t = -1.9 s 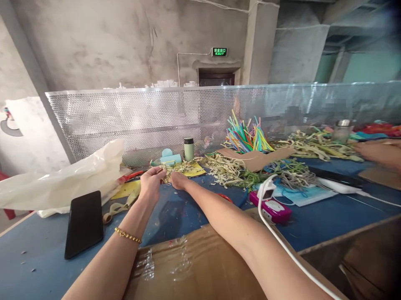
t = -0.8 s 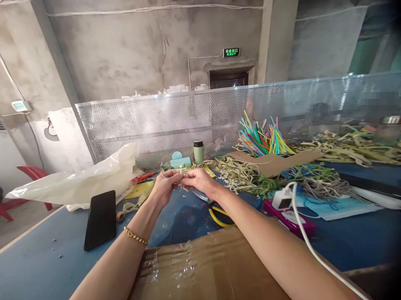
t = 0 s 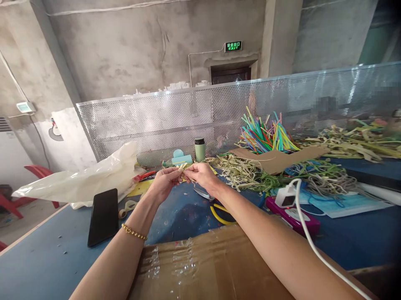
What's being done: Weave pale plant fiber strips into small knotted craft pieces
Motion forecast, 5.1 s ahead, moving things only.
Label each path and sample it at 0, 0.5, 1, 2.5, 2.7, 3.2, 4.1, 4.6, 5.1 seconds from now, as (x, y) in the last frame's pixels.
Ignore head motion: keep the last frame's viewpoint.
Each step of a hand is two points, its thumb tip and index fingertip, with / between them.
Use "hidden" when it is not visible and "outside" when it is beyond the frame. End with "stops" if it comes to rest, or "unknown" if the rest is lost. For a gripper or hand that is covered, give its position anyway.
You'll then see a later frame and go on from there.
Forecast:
left hand: (185, 171)/(185, 174) (184, 175)/(178, 180) (184, 173)/(179, 176) (185, 178)/(181, 181) (183, 173)/(181, 170) (188, 171)/(187, 170) (186, 172)/(185, 176) (185, 171)/(185, 173) (185, 173)/(184, 176)
right hand: (181, 171)/(185, 177) (182, 174)/(186, 180) (184, 173)/(187, 175) (183, 180)/(186, 180) (180, 176)/(185, 177) (182, 170)/(186, 167) (183, 169)/(185, 171) (184, 168)/(186, 170) (192, 160)/(191, 165)

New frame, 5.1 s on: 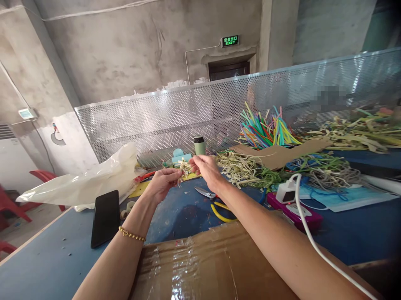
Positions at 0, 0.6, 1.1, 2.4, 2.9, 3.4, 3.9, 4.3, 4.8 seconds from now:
small knotted pale fiber piece: (185, 167) (185, 165) (184, 163) (187, 163) (187, 162) (184, 164) (187, 160) (186, 161) (187, 165)
left hand: (184, 172)/(183, 176) (186, 170)/(183, 166) (186, 174)/(185, 175) (182, 171)/(183, 173) (180, 165)/(181, 171) (177, 170)/(179, 171) (176, 164)/(179, 169) (182, 167)/(182, 174) (182, 174)/(182, 178)
right hand: (190, 159)/(190, 164) (183, 165)/(185, 168) (181, 163)/(186, 170) (184, 167)/(189, 171) (183, 167)/(188, 172) (182, 170)/(187, 176) (183, 165)/(188, 170) (182, 168)/(188, 173) (184, 171)/(188, 174)

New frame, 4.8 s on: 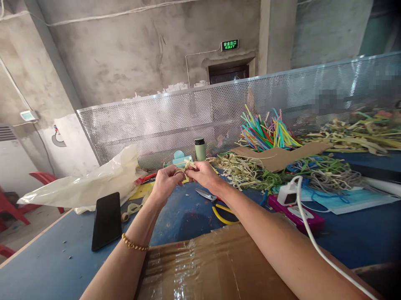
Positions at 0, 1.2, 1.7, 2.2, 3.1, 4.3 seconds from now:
small knotted pale fiber piece: (188, 167) (190, 161) (186, 168) (186, 172) (174, 163) (173, 162)
left hand: (183, 176)/(183, 180) (175, 166)/(178, 166) (187, 173)/(184, 177) (187, 174)/(184, 178) (180, 168)/(179, 171) (178, 165)/(176, 168)

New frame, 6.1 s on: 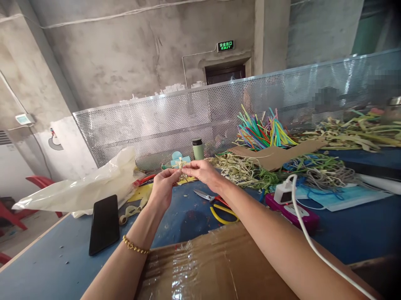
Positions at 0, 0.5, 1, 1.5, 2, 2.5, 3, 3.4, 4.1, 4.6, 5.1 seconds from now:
small knotted pale fiber piece: (180, 165) (184, 168) (184, 170) (185, 172) (186, 172) (183, 171) (190, 174) (182, 176) stops
left hand: (183, 170)/(181, 174) (183, 169)/(183, 173) (188, 172)/(185, 177) (188, 172)/(187, 180) (189, 173)/(188, 181) (187, 175)/(187, 183) (194, 179)/(193, 183) (185, 175)/(184, 178) (184, 177)/(182, 181) (186, 176)/(184, 180) (185, 177)/(181, 183)
right hand: (182, 170)/(184, 172) (184, 172)/(187, 174) (182, 167)/(188, 172) (182, 167)/(188, 171) (185, 167)/(188, 171) (180, 168)/(187, 172) (186, 172)/(193, 176) (183, 178)/(188, 183) (184, 179)/(189, 182) (181, 181)/(188, 184) (186, 180)/(190, 184)

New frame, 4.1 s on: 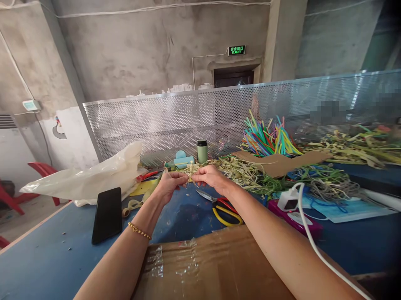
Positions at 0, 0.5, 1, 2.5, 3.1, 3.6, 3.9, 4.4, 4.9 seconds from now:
right hand: (190, 178)/(195, 182) (187, 180)/(193, 183) (191, 179)/(195, 183) (190, 176)/(194, 179) (188, 177)/(190, 180) (188, 187)/(191, 188) (195, 169)/(194, 169) (188, 169)/(192, 173) (190, 170)/(192, 173)

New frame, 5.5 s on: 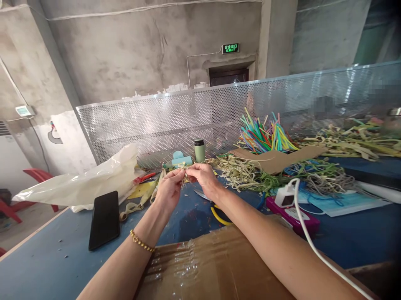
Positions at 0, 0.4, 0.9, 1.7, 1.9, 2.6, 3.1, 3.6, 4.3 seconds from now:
left hand: (186, 171)/(184, 172) (188, 170)/(188, 171) (188, 172)/(187, 173) (181, 174)/(177, 174) (188, 179)/(186, 179) (192, 175)/(190, 177) (193, 177)/(191, 179) (191, 176)/(189, 178) (190, 175)/(188, 174)
right hand: (185, 171)/(189, 175) (187, 169)/(190, 172) (188, 169)/(188, 171) (195, 172)/(195, 171) (190, 168)/(193, 171) (195, 159)/(193, 165) (190, 168)/(191, 171) stops

